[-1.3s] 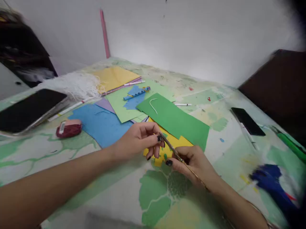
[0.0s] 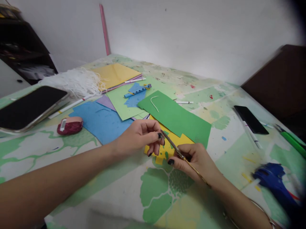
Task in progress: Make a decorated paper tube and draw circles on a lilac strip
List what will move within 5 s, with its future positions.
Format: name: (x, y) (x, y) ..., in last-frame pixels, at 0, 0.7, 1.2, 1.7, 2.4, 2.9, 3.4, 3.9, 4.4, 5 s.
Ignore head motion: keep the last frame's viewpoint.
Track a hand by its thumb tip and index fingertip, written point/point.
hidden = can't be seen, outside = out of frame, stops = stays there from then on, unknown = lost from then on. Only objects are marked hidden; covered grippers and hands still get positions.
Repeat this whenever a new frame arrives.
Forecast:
gold-handled scissors: (182, 157) (181, 154) (180, 155) (180, 155) (179, 154) (185, 139) (180, 132) stops
small green paper piece: (164, 134) (164, 128) (164, 129) (164, 128) (165, 129) (165, 133) (170, 145) (170, 147) stops
left hand: (162, 137)/(161, 139) (164, 129)/(165, 132) (164, 130)/(163, 132) (164, 131)/(163, 132) (165, 130)/(165, 132) (162, 133)/(165, 137) (167, 144)/(167, 151) (169, 147)/(170, 154) (167, 150)/(169, 154) (169, 151)/(170, 153)
right hand: (166, 162)/(186, 165) (167, 155)/(181, 165) (165, 155)/(180, 165) (164, 155)/(179, 164) (163, 155)/(178, 165) (183, 142)/(182, 137) (175, 149)/(174, 149) (175, 148)/(173, 151) (174, 150)/(174, 152) (174, 149)/(174, 150)

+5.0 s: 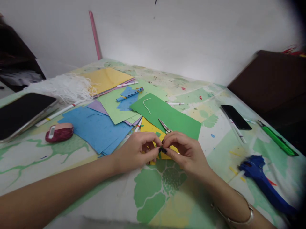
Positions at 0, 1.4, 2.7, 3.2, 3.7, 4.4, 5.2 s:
left hand: (160, 151)/(161, 152) (165, 151)/(161, 150) (163, 144)/(162, 147) (164, 144)/(161, 148) (164, 144)/(159, 149) (161, 156)/(159, 153) (165, 145)/(160, 145)
right hand: (165, 148)/(164, 149) (166, 150)/(165, 148) (166, 147)/(165, 144) (165, 146)/(164, 144) (162, 145)/(164, 145) (164, 148)/(157, 149) (163, 145)/(164, 147)

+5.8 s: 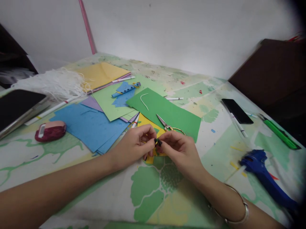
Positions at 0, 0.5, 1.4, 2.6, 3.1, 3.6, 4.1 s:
small green paper piece: (157, 141) (157, 141) (158, 142) (95, 73) (115, 87) (167, 137) (166, 142)
decorated blue paper tube: (126, 90) (126, 90) (126, 90) hidden (141, 125) (155, 164) (155, 164)
left hand: (155, 142)/(155, 142) (157, 143)/(155, 143) (159, 143)/(156, 143) (95, 73)/(100, 77) (115, 87)/(119, 90) (165, 135)/(166, 136) (162, 140)/(167, 142)

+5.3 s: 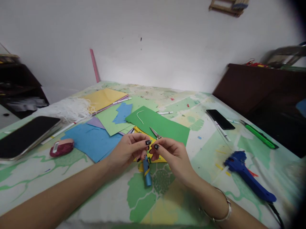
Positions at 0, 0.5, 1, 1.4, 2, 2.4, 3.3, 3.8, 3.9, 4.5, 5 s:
small green paper piece: (152, 144) (151, 144) (151, 144) (150, 145) (150, 145) (150, 145) (140, 133) (138, 130) (137, 129) (129, 122) (128, 121)
decorated blue paper tube: (147, 167) (147, 167) (147, 167) (147, 167) (147, 167) (147, 167) (147, 167) (146, 158) (146, 158) (147, 145) (147, 132)
left hand: (152, 143)/(152, 144) (152, 141)/(151, 144) (151, 142)/(151, 143) (151, 145)/(151, 147) (151, 146)/(150, 147) (150, 146)/(149, 147) (141, 135)/(141, 135) (138, 130)/(138, 130) (137, 130)/(137, 129) (129, 123)/(129, 123) (129, 122)/(127, 121)
right hand: (154, 145)/(154, 149) (153, 146)/(151, 149) (154, 148)/(154, 143) (154, 149)/(151, 149) (155, 148)/(151, 147) (154, 149)/(151, 149) (153, 149)/(156, 160) (148, 163)/(153, 167) (147, 163)/(153, 166) (155, 148)/(156, 147) (160, 144)/(153, 133)

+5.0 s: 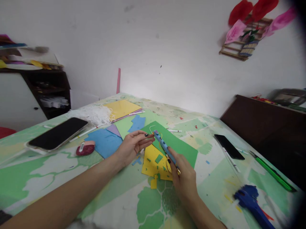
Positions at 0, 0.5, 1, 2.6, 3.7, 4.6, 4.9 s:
small green paper piece: (148, 135) (147, 134) (150, 136) (164, 156) hidden hidden hidden
decorated blue paper tube: (165, 148) (158, 147) (162, 150) (162, 165) (166, 159) (170, 163) (169, 164)
blue hot glue gun: (253, 205) (253, 205) (253, 205) (256, 210) (214, 211) (205, 204) (205, 204)
left hand: (148, 136)/(146, 135) (148, 136)/(147, 134) (151, 137)/(149, 136) (165, 157)/(165, 157) (153, 170)/(163, 168) (158, 172)/(164, 173) (157, 171)/(163, 172)
right hand: (173, 162)/(167, 149) (168, 166)/(157, 155) (169, 165)/(165, 151) (248, 217)/(269, 221) (222, 228)/(190, 225) (207, 215)/(190, 228) (206, 215)/(191, 228)

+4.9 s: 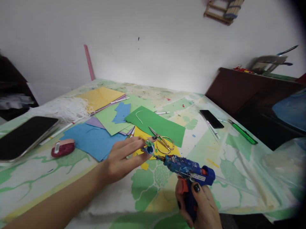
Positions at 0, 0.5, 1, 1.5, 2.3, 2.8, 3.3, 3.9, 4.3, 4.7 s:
small green paper piece: hidden hidden hidden hidden hidden (146, 143) (150, 146) (152, 148) (165, 140) (157, 137)
decorated blue paper tube: (149, 148) (150, 149) (150, 149) (150, 150) (147, 149) (145, 143) (143, 155) (144, 153) (147, 152) (148, 150)
blue hot glue gun: (189, 173) (188, 173) (188, 173) (188, 172) (191, 171) (215, 165) stops
left hand: (143, 155)/(149, 155) (143, 157)/(149, 156) (144, 157)/(147, 157) (144, 157)/(147, 157) (143, 156)/(148, 155) (143, 144)/(147, 144) (146, 146)/(149, 147) (147, 146)/(152, 148) (151, 150)/(158, 149) (151, 152)/(158, 152)
right hand: (190, 181)/(179, 192) (190, 180)/(180, 192) (191, 181)/(181, 193) (191, 179)/(180, 193) (192, 176)/(180, 187) (213, 172)/(220, 165) (164, 159)/(162, 160) (157, 150)/(154, 155) (166, 142)/(166, 144) (157, 141)/(160, 141)

